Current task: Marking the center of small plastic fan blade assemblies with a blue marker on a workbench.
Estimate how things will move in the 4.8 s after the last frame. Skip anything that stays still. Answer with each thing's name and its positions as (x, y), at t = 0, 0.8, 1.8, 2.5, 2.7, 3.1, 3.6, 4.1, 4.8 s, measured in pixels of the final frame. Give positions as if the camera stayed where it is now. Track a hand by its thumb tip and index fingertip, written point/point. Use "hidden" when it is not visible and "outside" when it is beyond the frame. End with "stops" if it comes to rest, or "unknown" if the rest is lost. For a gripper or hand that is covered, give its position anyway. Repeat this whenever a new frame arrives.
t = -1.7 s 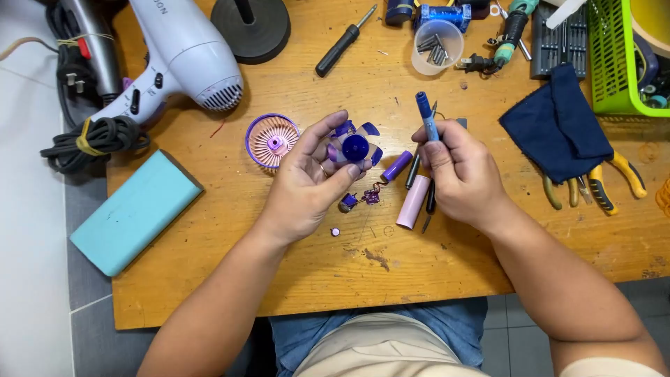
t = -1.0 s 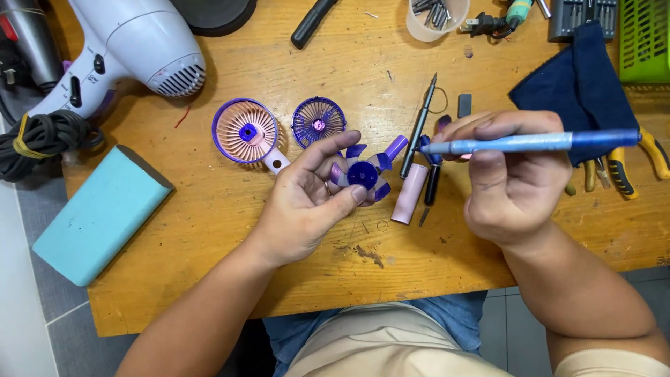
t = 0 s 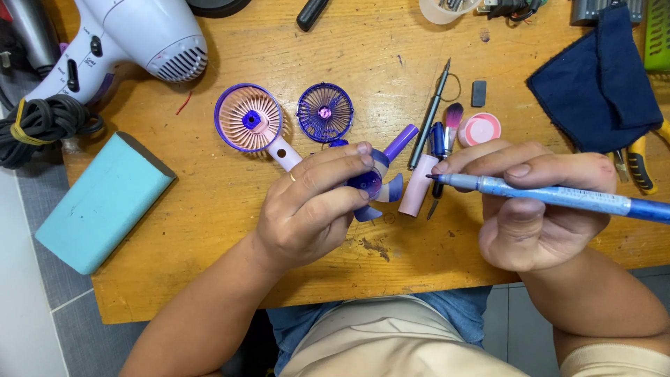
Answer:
small purple-blue plastic fan blade: (367, 185) (376, 169) (376, 177) stops
blue marker pen: (555, 196) (540, 173) (503, 205) (484, 211) (482, 212) stops
left hand: (348, 190)/(364, 192) (374, 189)/(367, 133) (370, 196)/(372, 141) stops
right hand: (524, 194)/(525, 174) (485, 168)/(478, 147) (450, 197)/(445, 174) (437, 199)/(433, 179) (437, 200)/(433, 180) (433, 201)/(432, 183) (435, 202)/(430, 183) (428, 203)/(425, 183) (435, 203)/(431, 183)

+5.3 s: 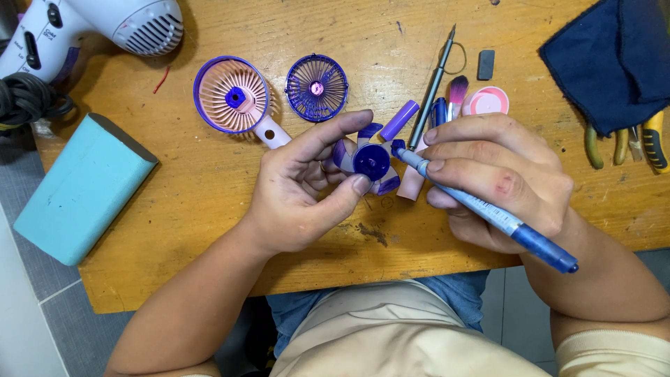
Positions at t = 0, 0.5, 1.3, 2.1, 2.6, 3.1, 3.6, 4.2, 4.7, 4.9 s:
blue marker pen: (485, 208) (502, 223) (481, 214) stops
right hand: (435, 197)/(432, 168) (449, 217)/(448, 184) (431, 189)/(429, 173) (436, 196)/(433, 173) (438, 194)/(430, 171) (449, 209)/(430, 171) (442, 195)/(432, 169) (439, 205)/(429, 170) (431, 190)/(427, 169) (434, 194)/(430, 170)

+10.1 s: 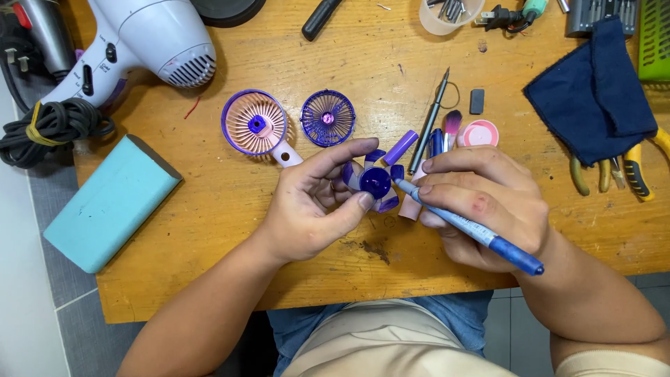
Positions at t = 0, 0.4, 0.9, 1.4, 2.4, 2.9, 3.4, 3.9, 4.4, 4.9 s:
small purple-blue plastic fan blade: (375, 182) (364, 164) (373, 168) (369, 165) (374, 171) stops
blue marker pen: (468, 225) (489, 208) (483, 190) (506, 212) (496, 211) (492, 222) (477, 220) (470, 219) (475, 218) (483, 217)
left hand: (370, 199)/(374, 146) (366, 182)/(357, 127) (379, 192)/(354, 146) (362, 179)/(347, 140) (368, 187)/(359, 145) (369, 191)/(360, 146) stops
right hand: (428, 215)/(422, 192) (453, 191)/(451, 179) (455, 189)/(454, 167) (473, 207)/(453, 179) (456, 202)/(447, 176) (454, 205)/(444, 182) (443, 193)/(432, 180) (443, 203)/(429, 183) (444, 202)/(431, 182) (449, 202)/(432, 183)

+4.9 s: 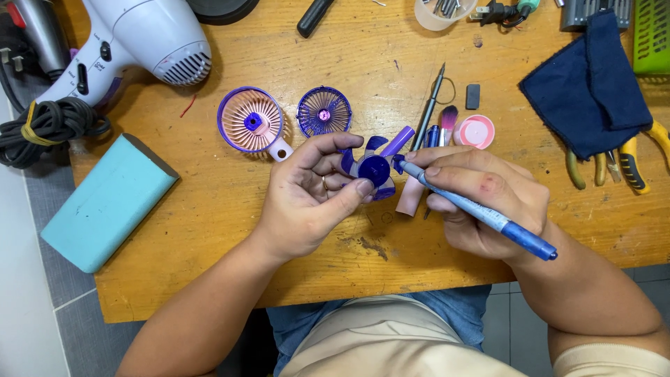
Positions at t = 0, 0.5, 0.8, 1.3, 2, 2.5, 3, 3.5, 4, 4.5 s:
small purple-blue plastic fan blade: (374, 170) (374, 170) (374, 170) (373, 171) (374, 172) (374, 173) (372, 172) (373, 172) (372, 171) (345, 166)
blue marker pen: (476, 209) (474, 211) (468, 213) (470, 212) (471, 214) (471, 214) (466, 217) (468, 219) (465, 217) (474, 159)
left hand: (367, 187)/(360, 144) (366, 187)/(361, 144) (367, 185)/(361, 142) (366, 187)/(361, 144) (367, 188)/(361, 143) (368, 188)/(362, 145) (366, 187)/(361, 144) (365, 187)/(362, 143) (366, 185)/(362, 142) (334, 184)/(337, 133)
right hand: (443, 195)/(426, 176) (439, 194)/(424, 177) (431, 203)/(417, 184) (434, 199)/(422, 182) (438, 199)/(427, 178) (438, 203)/(425, 180) (435, 198)/(425, 180) (440, 192)/(429, 179) (437, 194)/(427, 177) (446, 148)/(443, 121)

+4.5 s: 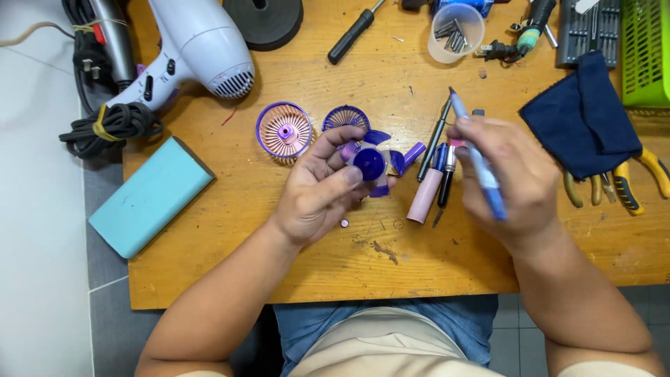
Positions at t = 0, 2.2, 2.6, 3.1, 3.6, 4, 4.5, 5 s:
small purple-blue plastic fan blade: (368, 164) (404, 214) (400, 211) (405, 204) (386, 168) (392, 178) stops
blue marker pen: (477, 156) (405, 153) (405, 153) (416, 150) (523, 185) (499, 188) (476, 196) (477, 192)
left hand: (359, 179)/(362, 138) (388, 221)/(398, 176) (387, 220)/(397, 179) (392, 213)/(396, 173) (377, 182)/(368, 148) (381, 191)/(378, 155) stops

